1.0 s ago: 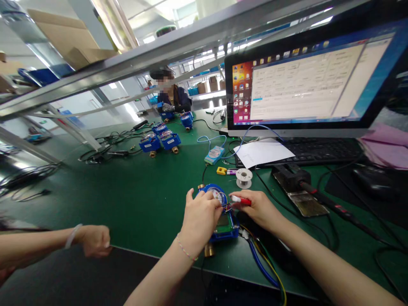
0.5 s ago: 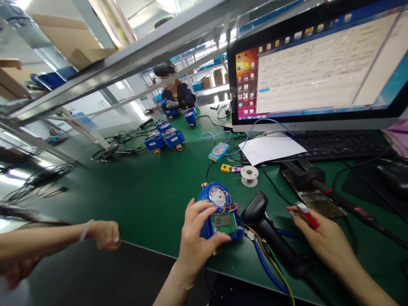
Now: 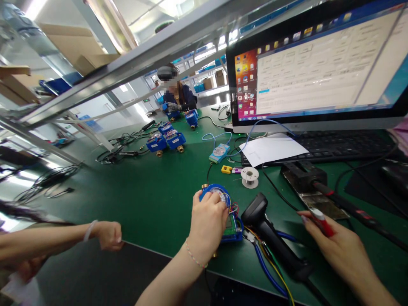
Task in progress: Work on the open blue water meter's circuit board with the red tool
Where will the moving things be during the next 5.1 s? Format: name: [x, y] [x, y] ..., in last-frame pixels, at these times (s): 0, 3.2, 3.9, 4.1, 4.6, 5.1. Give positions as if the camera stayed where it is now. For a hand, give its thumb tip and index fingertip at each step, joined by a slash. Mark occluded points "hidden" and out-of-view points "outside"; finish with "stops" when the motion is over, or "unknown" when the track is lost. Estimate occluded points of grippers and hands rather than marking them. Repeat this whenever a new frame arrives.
open blue water meter: [221, 217] [195, 129] stops
red utility knife: [321, 223] [296, 219] [285, 214] [292, 219] stops
right hand: [303, 222]/[300, 215] [309, 230]/[301, 212] [308, 228]/[288, 214] outside [349, 187]/[345, 182] [340, 187]/[339, 181]

